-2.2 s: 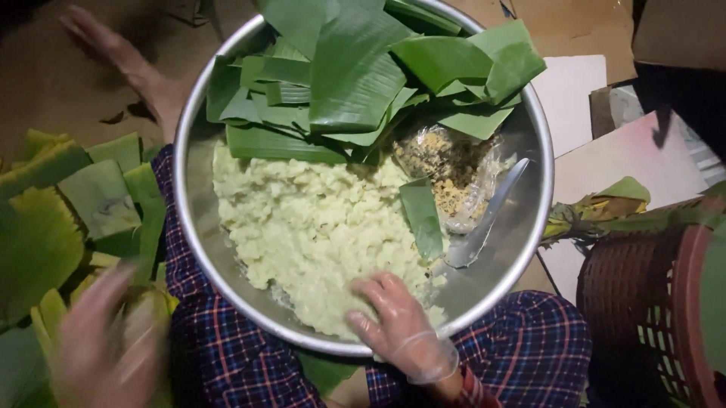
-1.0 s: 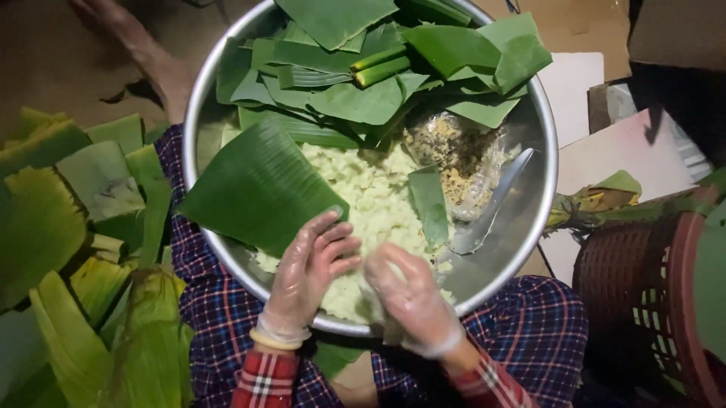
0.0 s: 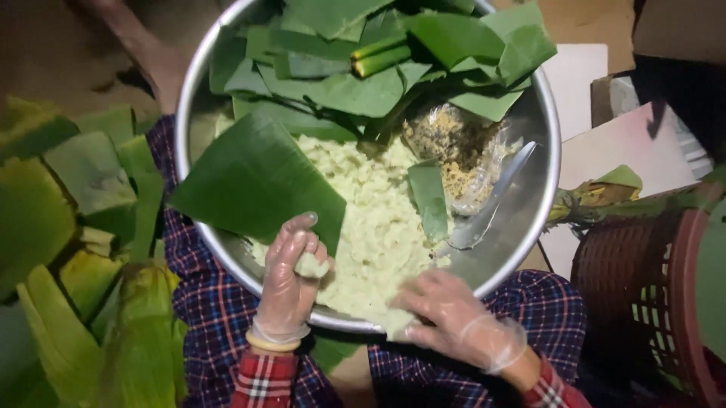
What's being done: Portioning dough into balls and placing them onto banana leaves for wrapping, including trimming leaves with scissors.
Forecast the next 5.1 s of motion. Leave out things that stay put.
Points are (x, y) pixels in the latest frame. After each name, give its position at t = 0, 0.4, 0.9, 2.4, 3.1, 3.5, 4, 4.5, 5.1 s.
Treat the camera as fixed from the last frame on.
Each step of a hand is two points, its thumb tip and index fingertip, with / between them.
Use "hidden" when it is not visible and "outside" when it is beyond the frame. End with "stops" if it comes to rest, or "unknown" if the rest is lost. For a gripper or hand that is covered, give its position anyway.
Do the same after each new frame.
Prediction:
lump of pale green dough: (312, 266) (321, 270) (331, 272) (363, 273) (342, 274) (348, 278) (348, 279) (349, 278) (360, 271)
left hand: (303, 235)/(311, 217) (318, 264)/(317, 214) (320, 247)/(356, 229) (360, 259)/(363, 231) (323, 248)/(340, 242) (341, 252)/(360, 244) (343, 253)/(360, 243) (356, 267)/(360, 249) (381, 267)/(376, 237)
right hand: (399, 334)/(391, 308) (370, 315)/(386, 322) (336, 286)/(328, 256) (374, 282)/(367, 264) (358, 289)/(354, 256) (361, 298)/(350, 271) (360, 292)/(349, 265) (361, 292)/(349, 266) (375, 281)/(363, 260)

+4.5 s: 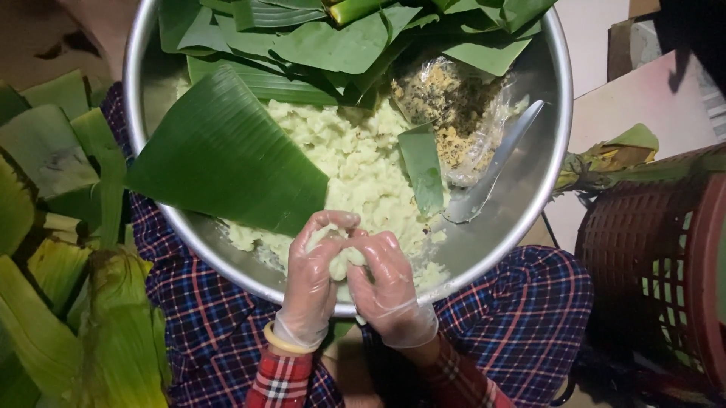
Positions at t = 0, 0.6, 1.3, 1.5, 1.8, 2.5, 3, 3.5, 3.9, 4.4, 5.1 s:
lump of pale green dough: (340, 256) (352, 249) (358, 249) (336, 246) (335, 253) (346, 245) (342, 248) stops
left hand: (348, 244)/(352, 225) (374, 244)/(369, 211) (378, 240)/(377, 212) (345, 233)/(346, 204) (343, 238)/(363, 209) (354, 247)/(351, 211) (349, 238)/(344, 204) stops
right hand: (354, 271)/(339, 244) (369, 259)/(357, 236) (374, 241)/(359, 239) (388, 263)/(379, 246) (333, 282)/(330, 231) (357, 245)/(350, 220) (463, 162)/(471, 132) (460, 169)/(455, 162) (462, 165)/(455, 164) (461, 178)/(453, 174) (453, 181)/(448, 168)

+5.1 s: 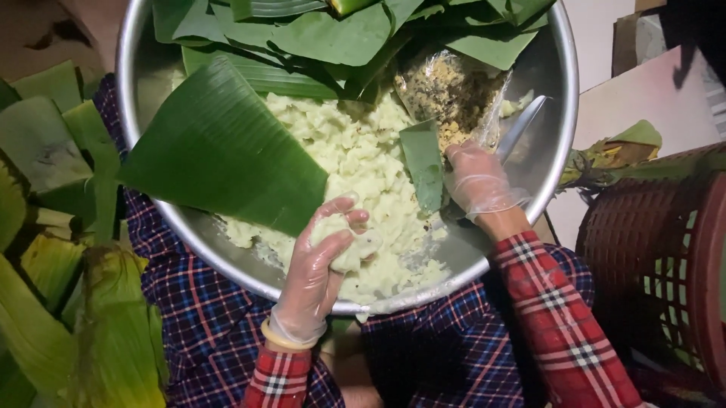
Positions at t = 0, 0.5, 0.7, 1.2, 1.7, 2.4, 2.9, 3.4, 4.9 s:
left hand: (350, 231)/(347, 198) (351, 230)/(348, 199) (352, 231)/(348, 199) (355, 232)/(352, 200) (355, 233)/(352, 200) (357, 234)/(353, 201) (360, 234)/(358, 202) stops

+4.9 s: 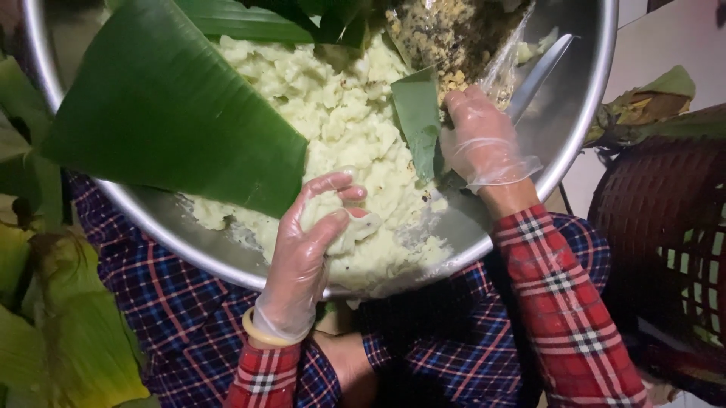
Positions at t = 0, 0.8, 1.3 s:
lump of pale green dough: (336, 221) (331, 220) (319, 226)
left hand: (346, 210)/(346, 174) (343, 209)/(342, 175) (315, 211)/(318, 175)
right hand: (451, 134)/(448, 112) (445, 117)/(438, 100) (443, 143)/(434, 83)

